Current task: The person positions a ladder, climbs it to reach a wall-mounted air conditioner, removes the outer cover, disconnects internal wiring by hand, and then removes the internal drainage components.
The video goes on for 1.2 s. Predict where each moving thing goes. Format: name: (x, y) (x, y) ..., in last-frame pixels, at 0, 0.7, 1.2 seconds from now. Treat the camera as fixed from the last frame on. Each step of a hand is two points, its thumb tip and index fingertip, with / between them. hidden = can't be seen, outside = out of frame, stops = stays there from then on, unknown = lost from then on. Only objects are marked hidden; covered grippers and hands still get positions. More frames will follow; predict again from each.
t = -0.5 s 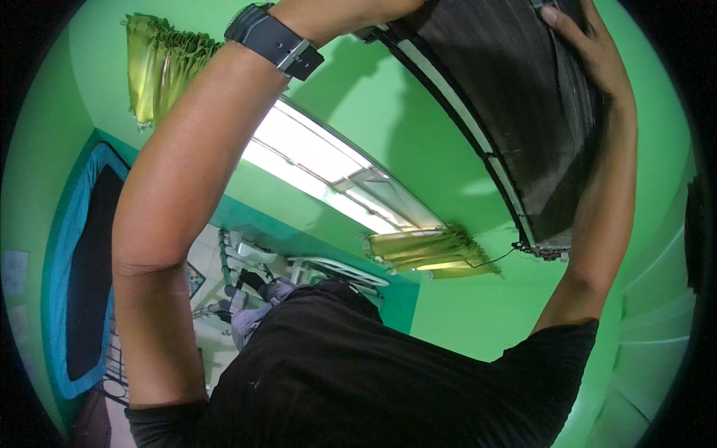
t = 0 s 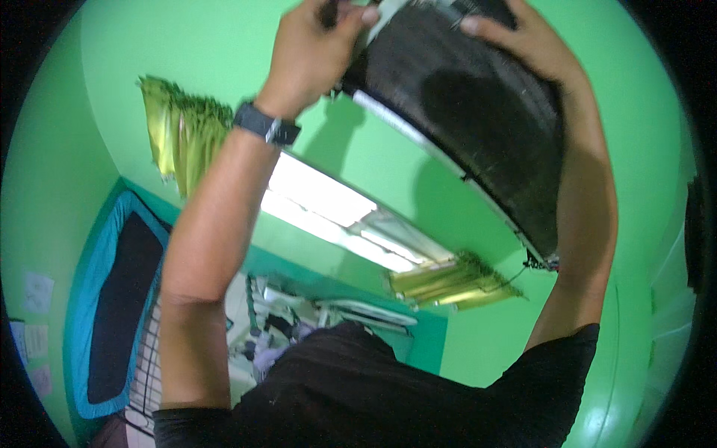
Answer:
left hand: (378, 18)/(370, 2) (374, 13)/outside outside
right hand: (460, 29)/outside (448, 27)/outside (442, 25)/outside

